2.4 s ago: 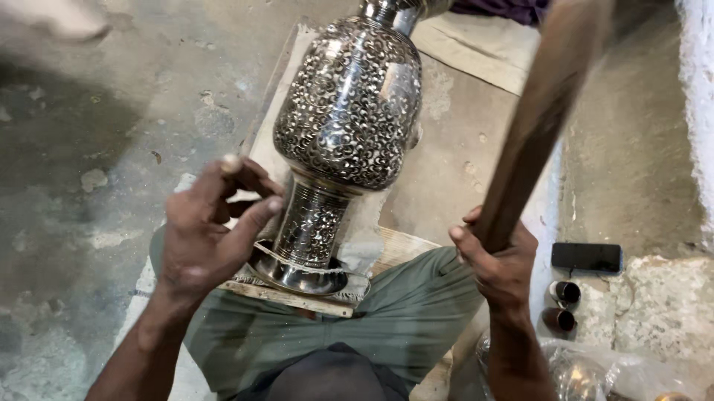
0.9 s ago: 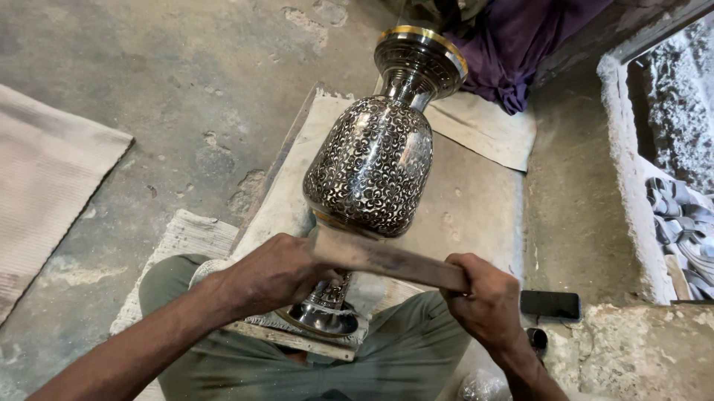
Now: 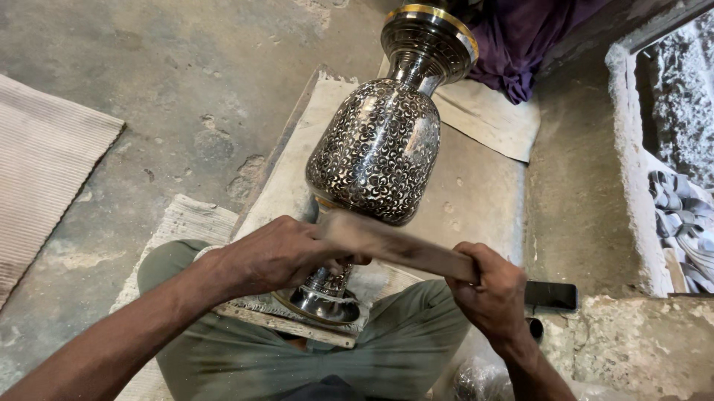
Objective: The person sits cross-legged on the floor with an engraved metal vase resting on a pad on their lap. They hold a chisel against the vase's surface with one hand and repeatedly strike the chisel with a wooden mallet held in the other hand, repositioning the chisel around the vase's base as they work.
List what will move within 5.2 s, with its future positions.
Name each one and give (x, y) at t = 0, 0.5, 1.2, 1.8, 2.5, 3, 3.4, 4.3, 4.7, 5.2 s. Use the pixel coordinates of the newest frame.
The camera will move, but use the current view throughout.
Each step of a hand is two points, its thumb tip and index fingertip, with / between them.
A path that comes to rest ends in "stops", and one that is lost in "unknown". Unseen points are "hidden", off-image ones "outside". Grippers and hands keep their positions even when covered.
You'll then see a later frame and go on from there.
wooden mallet stick: (404, 248) (451, 264) (434, 258) (443, 249) (449, 244) (405, 256) (425, 250) (416, 257) (403, 282) (477, 239)
metal chisel: hidden (357, 262) (367, 251) (341, 255) (361, 257) (359, 262) (357, 265) hidden hidden (297, 207)
left hand: (321, 261)/(359, 256) (311, 261)/(353, 252) (343, 268)/(364, 247) (300, 264)/(343, 241) (319, 274)/(352, 257) (327, 277)/(353, 260) (330, 271)/(351, 259) (336, 269)/(364, 257) (324, 276)/(352, 260) (311, 235)/(313, 214)
right hand: (444, 269)/(451, 254) (449, 270)/(460, 261) (447, 277)/(453, 270) (450, 277)/(463, 264) (449, 259)/(456, 251) (459, 264)/(468, 256) (462, 263)/(466, 255) (455, 278)/(465, 253) (454, 288)/(456, 262) (434, 297)/(443, 283)

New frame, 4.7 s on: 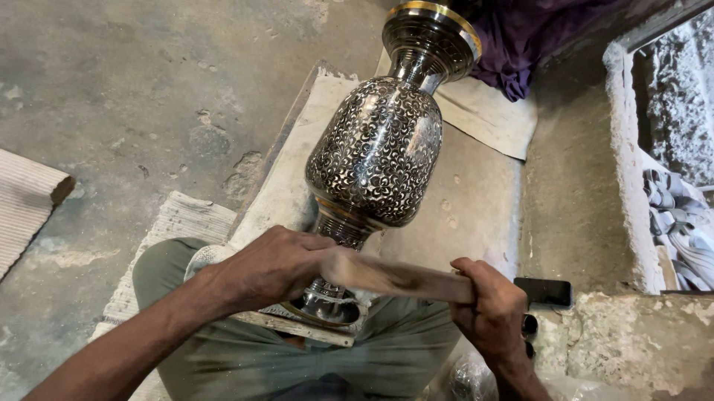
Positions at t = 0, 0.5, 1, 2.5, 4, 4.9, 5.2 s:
wooden mallet stick: (402, 280) (475, 237) (536, 221) (481, 255) (551, 273) (470, 225) (463, 204)
metal chisel: hidden (297, 206) (394, 216) (409, 212) (402, 207) (391, 207) (394, 203)
left hand: (323, 274)/(351, 258) (310, 234)/(312, 212) (365, 215)/(396, 200) (387, 205)/(408, 194) (378, 204)/(390, 194) (374, 199)/(378, 189) (375, 194)/(377, 186)
right hand: (452, 286)/(455, 260) (432, 294)/(440, 281) (450, 294)/(474, 275) (461, 284)/(492, 276) (497, 273)/(506, 268) (508, 262)/(529, 244) (516, 269)/(545, 248)

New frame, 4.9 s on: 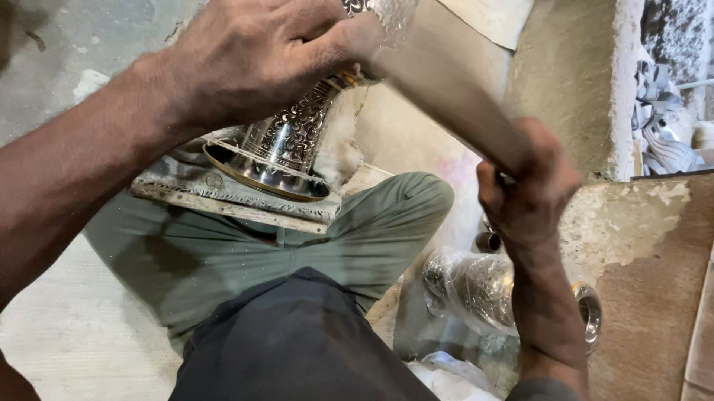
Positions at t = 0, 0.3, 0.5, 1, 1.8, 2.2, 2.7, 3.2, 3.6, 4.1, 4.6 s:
wooden mallet stick: (455, 106) (449, 77) (448, 91) (559, 100) (478, 114) (466, 96) (464, 134) (435, 107) (426, 105) (390, 154) (374, 90)
metal chisel: (366, 71) (370, 68) (368, 65) (364, 58) (345, 48) (332, 48) (317, 47) (299, 40) (285, 35) (273, 45) hidden
left hand: (345, 61)/(349, 44) (346, 57)/(348, 42) (345, 55)/(347, 40) (335, 50)/(343, 32) (325, 37)/(330, 22) (306, 21)/(322, 13) (308, 27)/(320, 15) (320, 64)/(303, 14) (316, 66)/(295, 20) (306, 62)/(282, 23) (304, 70)/(292, 25)
right hand: (492, 146)/(518, 122) (501, 151)/(536, 123) (503, 150)/(537, 126) (537, 154)/(569, 142) (560, 153)/(587, 143) (579, 150)/(605, 136) (566, 152)/(606, 120) (578, 148)/(601, 106) (576, 137)/(595, 66) (559, 140)/(584, 79) (573, 139)/(584, 72)

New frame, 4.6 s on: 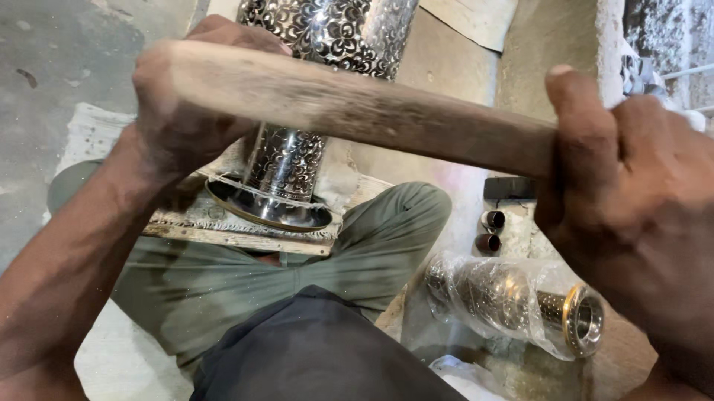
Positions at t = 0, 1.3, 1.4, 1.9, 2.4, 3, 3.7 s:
wooden mallet stick: (368, 111) (346, 146) (359, 140) (327, 159) (338, 125) (364, 133) (239, 301)
metal chisel: hidden (243, 86) (245, 82) (234, 91) (210, 104) (178, 120) (153, 147)
left hand: (298, 96)/(284, 54) (281, 102)/(266, 55) (277, 108)/(267, 52) (273, 102)/(254, 64) (278, 82)/(259, 63) (222, 89)/(203, 76) (160, 148)/(159, 136)
right hand: (565, 150)/(571, 90) (507, 144)/(517, 90) (493, 157)/(520, 101) (483, 136)/(487, 78) (474, 146)/(477, 91) (453, 186)/(469, 146) (247, 253)/(269, 234)

